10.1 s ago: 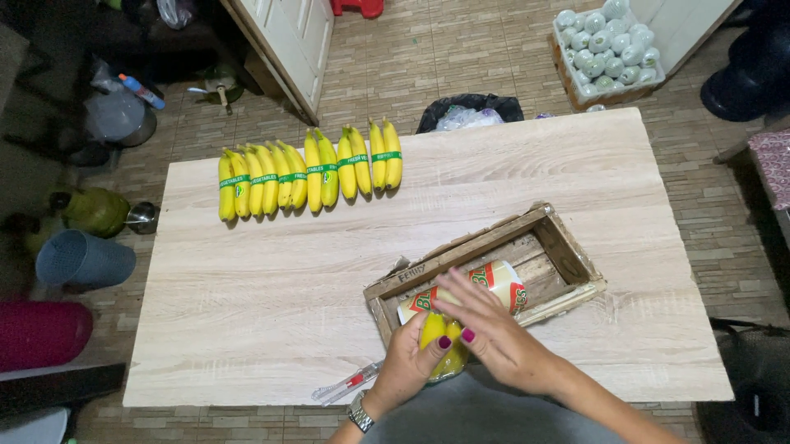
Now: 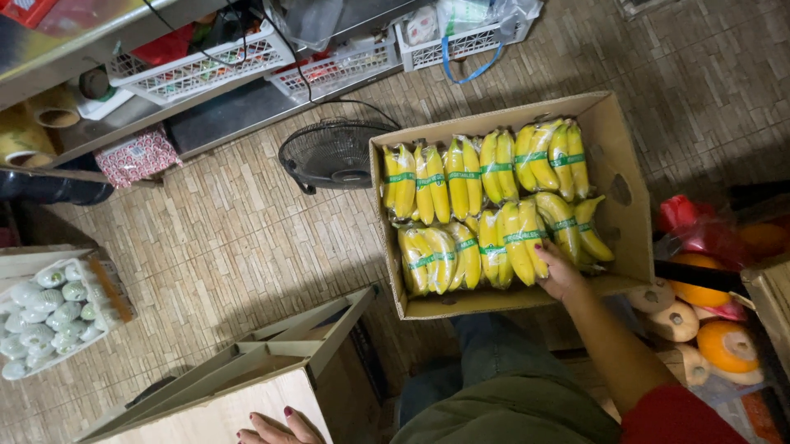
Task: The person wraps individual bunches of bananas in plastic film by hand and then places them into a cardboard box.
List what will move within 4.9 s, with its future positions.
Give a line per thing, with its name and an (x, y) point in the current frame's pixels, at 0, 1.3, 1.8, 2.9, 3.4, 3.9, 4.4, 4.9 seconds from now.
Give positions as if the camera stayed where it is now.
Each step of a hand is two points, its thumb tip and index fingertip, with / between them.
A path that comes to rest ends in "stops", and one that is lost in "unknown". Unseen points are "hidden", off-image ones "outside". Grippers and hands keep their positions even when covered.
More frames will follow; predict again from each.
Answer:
film-wrapped banana bunch: (525, 239) (530, 233) (527, 238) (484, 243) hidden hidden hidden hidden
left hand: (289, 410)/(280, 415) (284, 407)/(250, 415) (284, 407)/(247, 416) (297, 397)/(258, 403) outside outside outside outside
right hand: (534, 245)/(528, 238) (525, 267)/(538, 243) (482, 271)/(526, 241) (476, 247)/(497, 230) unknown

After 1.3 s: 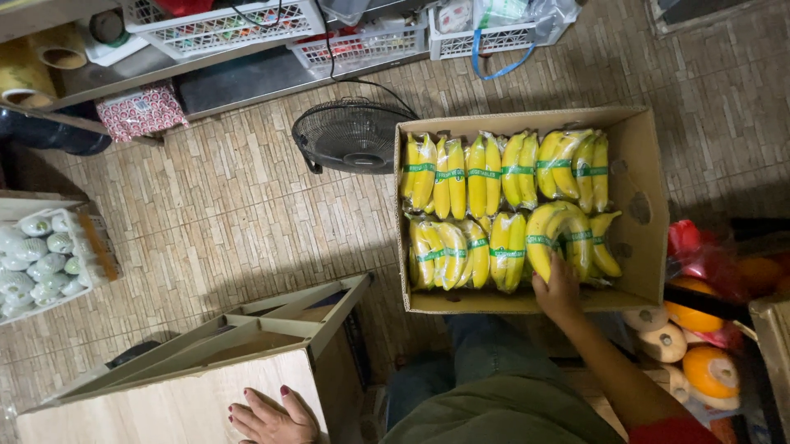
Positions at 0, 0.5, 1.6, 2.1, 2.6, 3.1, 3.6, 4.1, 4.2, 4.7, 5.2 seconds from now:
film-wrapped banana bunch: (544, 241) (541, 245) (495, 245) hidden hidden hidden hidden hidden hidden hidden hidden
left hand: (282, 389)/(247, 393) (282, 388)/(242, 393) (293, 379)/(253, 381) outside outside outside outside outside outside outside outside
right hand: (535, 274)/(550, 251) (492, 273)/(539, 248) (488, 248)/(510, 234) unknown

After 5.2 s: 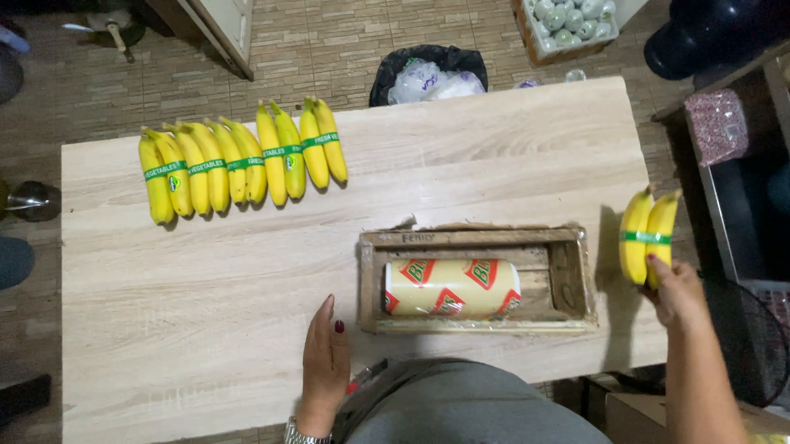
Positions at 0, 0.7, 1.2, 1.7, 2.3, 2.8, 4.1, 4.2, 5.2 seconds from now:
banana pair with green band: (647, 238) (625, 297) (625, 297) (625, 297) (625, 297) (625, 297) (625, 297) (625, 297) (659, 291)
roll of plastic film: (452, 287) (452, 287) (450, 289) (455, 286) (455, 292) (454, 284) (469, 297) stops
left hand: (338, 328)/(330, 300) (398, 351)/(387, 318) (404, 357)/(398, 328) (455, 354)/(438, 336) (475, 331)/(460, 315) (458, 290)/(448, 287) outside/(584, 358) outside/(589, 378) outside/(586, 441)
right hand: (650, 254)/(655, 259) (638, 301)/(661, 288) (516, 319)/(499, 306) (506, 318)/(498, 306) (506, 309)/(501, 303) (511, 281)/(506, 280) (646, 408)/(622, 399) (644, 426)/(618, 415) (623, 309)/(656, 303)

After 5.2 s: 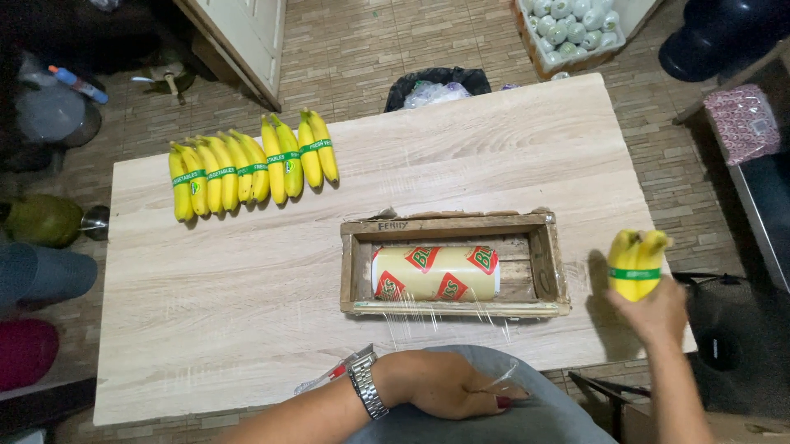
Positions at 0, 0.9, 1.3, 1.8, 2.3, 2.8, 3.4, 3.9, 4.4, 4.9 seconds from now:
banana pair with green band: (636, 270) (477, 313) (479, 308) (476, 306) (468, 322) (466, 325) (466, 321) (465, 329) stops
left hand: (506, 404)/(527, 397) (485, 370)/(514, 358) (479, 347)/(505, 346) (479, 371)/(509, 363) (461, 284)/(476, 283) (450, 288)/(434, 305) (467, 271)/(447, 277) (459, 313)/(453, 308) (447, 294)/(429, 318) (404, 303)/(403, 314)
right hand: (603, 292)/(640, 286) (508, 343)/(484, 283) (497, 338)/(481, 281) (512, 333)/(480, 272) (506, 342)/(470, 292) (498, 344)/(470, 298) (500, 341)/(467, 292) (496, 351)/(466, 290) (500, 353)/(466, 296) (502, 351)/(466, 299)

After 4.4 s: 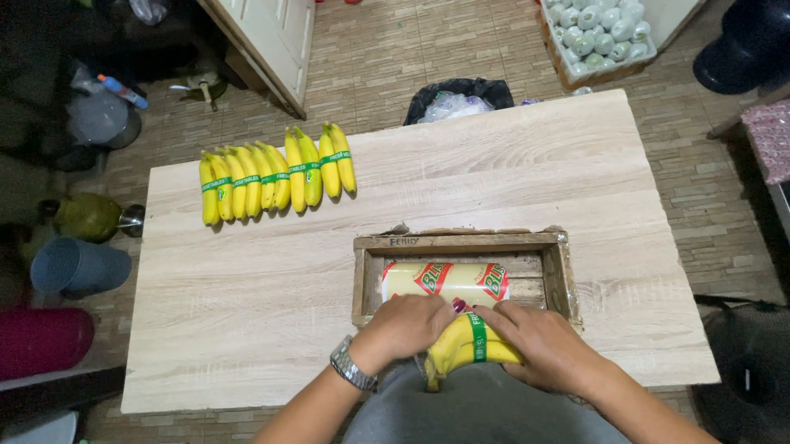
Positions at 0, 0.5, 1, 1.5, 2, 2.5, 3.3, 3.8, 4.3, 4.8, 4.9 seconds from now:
banana pair with green band: (475, 340) (478, 342) (477, 346) (481, 349) (484, 343) (482, 340) (471, 321) (463, 291) (472, 289) stops
left hand: (455, 306)/(438, 328) (414, 312)/(412, 323) (458, 313)/(456, 321) (474, 312)/(452, 332) (417, 339)/(425, 339) (425, 349)/(440, 329) (431, 288)/(431, 296) (430, 280)/(419, 249) (425, 298)/(423, 300) (423, 304)/(411, 276) (421, 298)/(412, 284)
right hand: (509, 368)/(476, 309) (510, 366)/(476, 312) (512, 373)/(478, 315) (511, 366)/(477, 314) (512, 366)/(472, 309) (509, 365)/(466, 310) (498, 347)/(478, 293) (483, 316)/(471, 299) (487, 311)/(473, 297) (492, 299)/(480, 295) (491, 294)/(478, 291)

